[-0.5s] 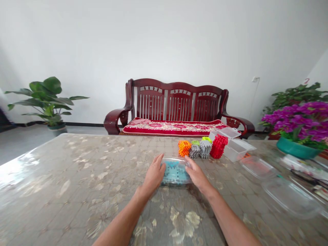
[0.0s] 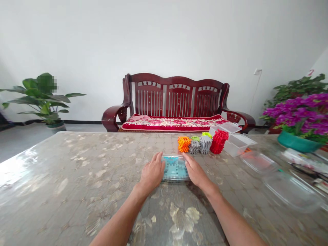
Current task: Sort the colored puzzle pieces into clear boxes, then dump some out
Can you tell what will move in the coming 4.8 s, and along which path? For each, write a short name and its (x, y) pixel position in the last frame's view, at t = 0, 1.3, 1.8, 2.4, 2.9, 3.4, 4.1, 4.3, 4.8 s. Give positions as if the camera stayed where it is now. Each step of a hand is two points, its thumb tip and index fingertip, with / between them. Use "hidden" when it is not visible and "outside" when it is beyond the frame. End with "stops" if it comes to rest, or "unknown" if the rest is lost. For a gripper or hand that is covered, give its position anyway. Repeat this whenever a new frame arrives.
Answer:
lidded clear box of blue puzzle pieces: (174, 168) (177, 170) (152, 154) (162, 148) (163, 139) (163, 137) (161, 136) stops
left hand: (162, 162)/(162, 153) (169, 181)/(164, 157) (153, 157)/(141, 151) (157, 158)/(156, 150) (158, 147)/(157, 139) (158, 145)/(157, 138) (159, 142)/(160, 139) (155, 141)/(157, 139) (150, 139)/(155, 138)
right hand: (186, 162)/(181, 153) (197, 163)/(190, 158) (192, 165)/(189, 162) (191, 167)/(187, 164) stops

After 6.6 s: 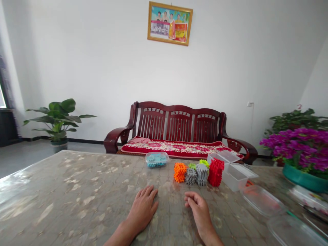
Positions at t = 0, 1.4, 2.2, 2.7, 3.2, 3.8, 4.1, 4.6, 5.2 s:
clear plastic box: (262, 202) (262, 201) (197, 198) (184, 193) (180, 194) (169, 195) (159, 195) (167, 194) (170, 195)
clear plastic lid: (263, 200) (263, 199) (197, 196) (184, 191) (180, 192) (170, 193) (161, 191) (169, 190) (172, 192)
left hand: (155, 202)/(159, 193) (155, 202)/(158, 192) (161, 211)/(167, 194) (164, 215)/(168, 197) (168, 208)/(174, 194) (156, 189)/(163, 182) (149, 180)/(155, 176) (165, 206)/(158, 178) (164, 216)/(168, 194)
right hand: (189, 198)/(186, 195) (243, 206)/(243, 194) (183, 207)/(177, 200) (178, 215)/(180, 199) (171, 210)/(170, 210) (169, 219)/(166, 211) (178, 212)/(172, 209) (193, 209)/(182, 196) (166, 219)/(164, 199)

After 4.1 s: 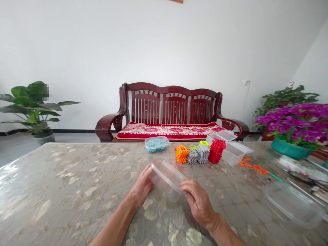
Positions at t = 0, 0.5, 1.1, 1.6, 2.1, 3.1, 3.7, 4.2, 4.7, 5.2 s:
clear plastic box: (167, 181) (174, 177) (177, 178) (176, 175) (175, 174) (174, 174) (175, 174) (174, 172) (174, 173) (172, 175)
clear plastic lid: (168, 176) (175, 173) (179, 175) (177, 172) (176, 171) (176, 171) (176, 172) (176, 171) (176, 172) (174, 174)
left hand: (153, 166)/(158, 161) (172, 188)/(161, 163) (171, 196)/(174, 177) (169, 190)/(174, 187) (172, 194)/(173, 190) (174, 190)/(173, 191) (168, 194)/(175, 185) (168, 188)/(165, 168) (172, 187)/(167, 167) (164, 187)/(163, 167)
right hand: (186, 192)/(180, 190) (198, 185)/(186, 176) (174, 199)/(171, 182) (174, 194)/(175, 193) (175, 188)/(177, 196) (176, 190)/(177, 197) (178, 189)/(177, 196) (176, 186)/(175, 191) (178, 185)/(177, 190) (173, 189)/(173, 196)

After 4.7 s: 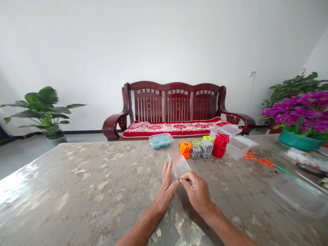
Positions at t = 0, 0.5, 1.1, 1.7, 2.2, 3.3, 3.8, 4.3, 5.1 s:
clear plastic box: (178, 167) (176, 170) (178, 166) (185, 167) (181, 164) (182, 165) (167, 170) stops
clear plastic lid: (180, 166) (178, 168) (180, 165) (186, 165) (181, 163) (182, 164) (168, 165) stops
left hand: (177, 181)/(171, 162) (169, 180)/(167, 162) (181, 182)/(168, 160) (180, 181)/(178, 164) (180, 186)/(174, 164) (175, 180)/(175, 165) (166, 172)/(161, 155) stops
right hand: (182, 178)/(181, 183) (178, 182)/(177, 188) (181, 179)/(177, 175) (181, 181)/(180, 180) (173, 172)/(172, 177) (174, 171)/(176, 177) (177, 172)/(181, 181) (183, 176)/(176, 177) (184, 176)/(176, 175)

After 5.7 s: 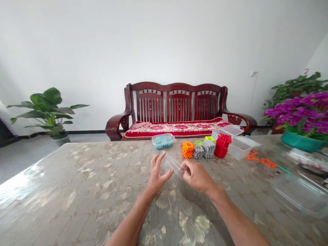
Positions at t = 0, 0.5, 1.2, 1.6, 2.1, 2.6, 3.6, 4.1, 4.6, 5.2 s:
clear plastic box: (171, 168) (168, 165) (162, 162) (158, 163) (167, 162) (168, 167) (172, 167) stops
clear plastic lid: (174, 164) (174, 163) (185, 164) (193, 160) (205, 170) stops
small stack of orange puzzle pieces: (188, 146) (188, 146) (188, 146) (188, 146) (188, 146) (188, 146) (186, 146) (170, 157) (165, 163) (169, 165)
left hand: (170, 170)/(165, 154) (174, 171)/(169, 157) (155, 168)/(154, 157) (152, 166)/(150, 160) (156, 168)/(163, 174) (162, 171)/(156, 157) (161, 173)/(161, 165) (162, 174)/(160, 162) stops
right hand: (188, 173)/(183, 172) (180, 175)/(177, 174) (197, 165)/(196, 169) (207, 163)/(203, 160) (200, 173)/(195, 164) (180, 175)/(178, 172) (187, 150)/(186, 140) (172, 163)/(164, 151) (163, 169)/(158, 156) (170, 171)/(165, 161)

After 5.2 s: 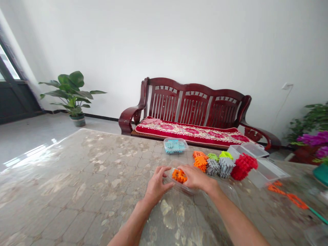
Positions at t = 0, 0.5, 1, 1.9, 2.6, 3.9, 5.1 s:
right hand: (180, 183)/(175, 170) (187, 180)/(178, 164) (191, 185)/(181, 171) (176, 180)/(172, 163) (189, 187)/(182, 170) (204, 163)/(197, 151) (204, 169)/(197, 154)

